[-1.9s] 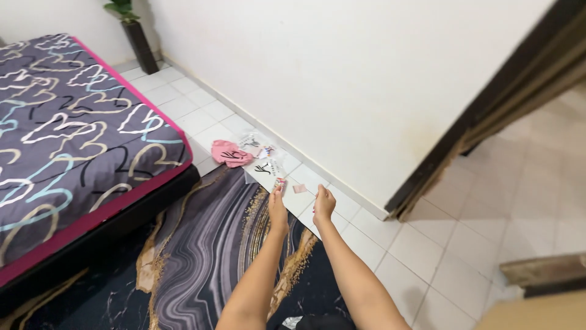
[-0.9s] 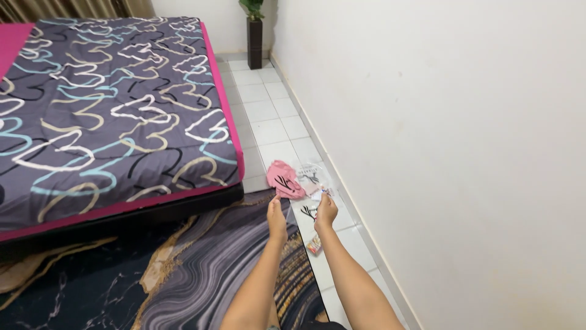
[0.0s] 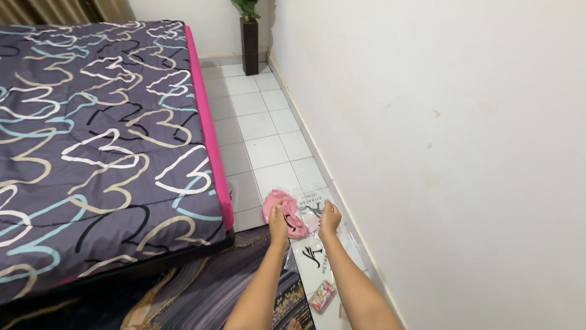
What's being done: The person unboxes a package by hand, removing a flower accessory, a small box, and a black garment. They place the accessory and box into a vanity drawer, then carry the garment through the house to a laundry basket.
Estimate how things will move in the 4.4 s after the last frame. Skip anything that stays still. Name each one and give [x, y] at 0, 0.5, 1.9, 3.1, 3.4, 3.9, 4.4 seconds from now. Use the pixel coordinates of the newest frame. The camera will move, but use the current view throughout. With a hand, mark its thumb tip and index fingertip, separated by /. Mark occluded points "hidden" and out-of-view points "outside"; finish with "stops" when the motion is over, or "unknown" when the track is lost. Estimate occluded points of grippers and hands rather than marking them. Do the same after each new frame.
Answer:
pink plastic mailer bag: [287, 213] [287, 213] [287, 213] [286, 212] [288, 211] [283, 203] [284, 198]
frosted XORA plastic bag: [230, 194] [230, 194] [230, 194] [230, 194] [246, 196] [252, 195] [266, 220]
clear HEYAKITA bag with white card: [290, 222] [290, 222] [290, 222] [288, 215] [289, 214] [284, 211] hidden
left hand: [279, 205]/[283, 200] [268, 192]/[271, 188] [252, 201]/[248, 202] [249, 206]/[244, 202] [249, 206]/[249, 205] [257, 201]/[253, 195] [270, 198]/[265, 197]
right hand: [327, 200]/[324, 211] [309, 189]/[307, 198] [274, 210]/[277, 207] [277, 219]/[280, 209] [277, 215]/[278, 207] [288, 201]/[289, 201] [303, 197]/[302, 199]

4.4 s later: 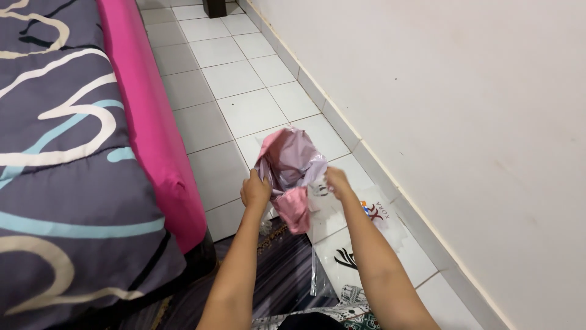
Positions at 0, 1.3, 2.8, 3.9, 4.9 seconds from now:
pink plastic mailer bag: [291, 174] [261, 188] [237, 179] [304, 169] [258, 165]
cream flower accessory: hidden hidden [261, 224] [235, 145] [49, 150]
left hand: [267, 177]/[257, 176] [246, 177]/[238, 176] [219, 175]/[211, 174] [283, 171]/[280, 163] [235, 164]/[233, 154]
right hand: [324, 169]/[323, 172] [244, 188]/[253, 187] [266, 233]/[256, 225] [244, 150]/[243, 136] [131, 146]/[140, 114]

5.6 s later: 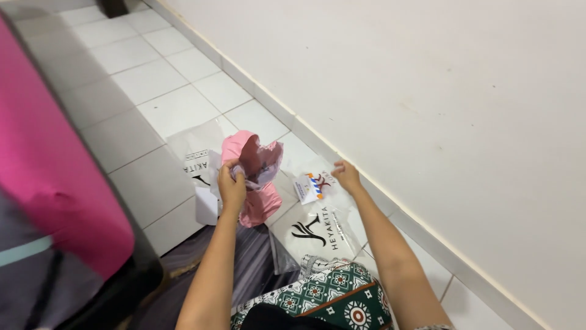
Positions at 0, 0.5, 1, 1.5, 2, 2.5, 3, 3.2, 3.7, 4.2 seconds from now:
pink plastic mailer bag: [254, 176] [230, 177] [200, 182] [187, 189] [199, 184] [221, 185] [227, 179] [232, 178] [238, 173] [234, 192]
white card with blue and orange print: [309, 187] [307, 187] [300, 179] [276, 196] [299, 179] [311, 207] [311, 182] [317, 155] [272, 169] [252, 182]
clear HEYAKITA plastic bag: [257, 175] [257, 175] [257, 175] [257, 175] [279, 164] [293, 184] [304, 152] [324, 122] [268, 121] [243, 144]
frosted XORA plastic bag: [327, 182] [327, 182] [327, 182] [327, 182] [327, 182] [347, 200] hidden hidden hidden hidden
clear HEYAKITA plastic bag: [313, 231] [313, 231] [313, 231] [313, 231] [313, 231] [313, 231] [305, 212] [303, 188] hidden hidden
left hand: [238, 171]/[236, 161] [212, 180]/[207, 171] [182, 190]/[177, 182] [168, 201]/[162, 193] [184, 192]/[179, 185] [205, 188]/[200, 181] [215, 183]/[210, 174] [219, 181]/[217, 172] [256, 175]/[247, 174] [251, 180]/[250, 181]
right hand: [332, 172]/[335, 165] [305, 191]/[318, 181] [298, 178]/[301, 178] [276, 192]/[286, 176] [300, 176]/[309, 175] [313, 202]/[340, 184] [314, 177]/[317, 178] [321, 155]/[323, 149] [274, 166]/[272, 163] [259, 188]/[260, 181]

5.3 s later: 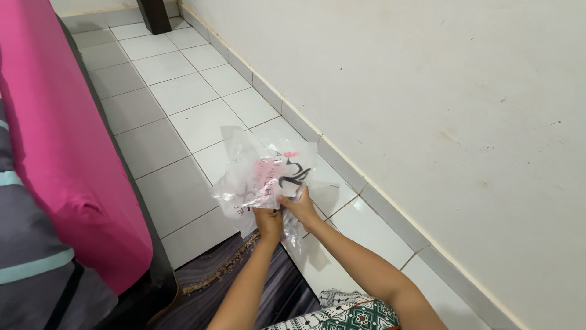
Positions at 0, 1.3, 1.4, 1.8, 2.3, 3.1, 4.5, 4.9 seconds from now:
pink plastic mailer bag: [266, 179] [274, 215] [273, 220] [284, 222] [302, 219] [311, 216] [312, 234] [295, 237]
frosted XORA plastic bag: hidden [264, 237] [264, 239] [266, 241] [270, 241] [274, 227] hidden hidden
clear HEYAKITA plastic bag: [284, 172] [304, 179] [295, 192] [282, 214] [291, 216] hidden hidden hidden
clear HEYAKITA bag with white card: [242, 180] [242, 180] [242, 180] [242, 180] [242, 180] [242, 180] [325, 172] [357, 185]
left hand: [280, 207]/[273, 196] [275, 208]/[264, 182] [277, 208]/[263, 182] [276, 205]/[267, 188] [281, 214]/[281, 198] [288, 221]/[289, 205] [278, 219]/[283, 208] [259, 213]/[261, 206]
right hand: [280, 196]/[293, 184] [302, 191]/[298, 187] [293, 199]/[290, 195] [282, 206]/[280, 207] [288, 228]/[284, 213] [297, 215]/[298, 211] [342, 181]/[335, 181] [374, 182]/[370, 185]

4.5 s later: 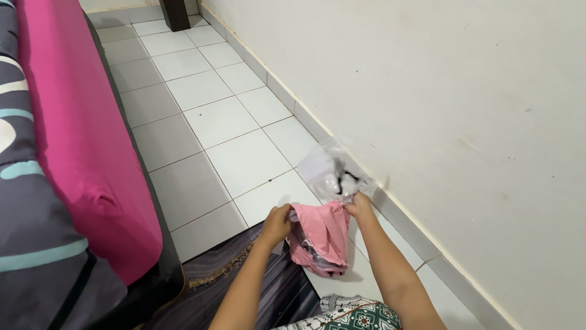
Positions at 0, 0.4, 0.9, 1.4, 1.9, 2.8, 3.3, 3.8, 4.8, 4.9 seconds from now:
pink plastic mailer bag: [320, 237] [302, 238] [287, 203] [293, 220] [292, 225] [290, 224] [290, 230] [301, 219] [301, 192] [301, 191]
frosted XORA plastic bag: hidden hidden [269, 232] [276, 237] [272, 246] [266, 240] [268, 246] [276, 232] [283, 213] [285, 213]
clear HEYAKITA bag with white card: [337, 176] [369, 191] [348, 166] [308, 194] [281, 204] [276, 216] hidden hidden hidden hidden
left hand: [285, 220]/[291, 209] [267, 212]/[269, 206] [263, 201]/[251, 187] [283, 205]/[275, 187] [283, 214]/[278, 195] [279, 212]/[272, 189] [277, 216]/[278, 190] [278, 205]/[270, 179] [288, 190]/[277, 168] [288, 190]/[277, 168]
right hand: [352, 184]/[345, 184] [385, 187]/[380, 190] [365, 169]/[353, 168] [320, 183]/[321, 181] [287, 219]/[283, 203] [288, 217]/[282, 205] [287, 220]/[294, 217] [295, 203]/[293, 196] [365, 204]/[370, 201] [365, 204]/[367, 202]

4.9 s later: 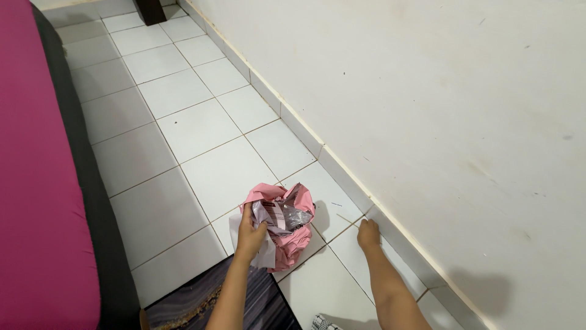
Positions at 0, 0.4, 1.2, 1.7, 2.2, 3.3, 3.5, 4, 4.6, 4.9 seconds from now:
pink plastic mailer bag: [281, 224] [282, 224] [279, 228] [274, 228] [274, 228] [274, 231] [273, 231] [268, 235] [266, 242] [258, 231]
frosted XORA plastic bag: [261, 252] [263, 253] [258, 261] [253, 264] [253, 264] [255, 267] [255, 266] [252, 271] stops
thin plastic strip: [347, 219] [342, 218] [333, 217] [330, 221] [325, 226] [335, 201] [285, 203] [288, 186] hidden hidden
left hand: [265, 223]/[252, 197] [266, 223]/[252, 197] [261, 232]/[246, 205] [255, 233]/[241, 208] [253, 234]/[239, 208] [255, 235]/[239, 208] [256, 234]/[238, 206] [252, 237]/[232, 210] [249, 242]/[230, 211] [237, 238]/[221, 212]
right hand: [360, 226]/[362, 223] [344, 213]/[348, 207] [336, 226]/[338, 223] [336, 228]/[337, 226] [334, 230]/[335, 230] [323, 212]/[324, 214] [287, 211]/[285, 211] [279, 196]/[269, 199] [257, 223]/[256, 218] [264, 246]/[256, 241]

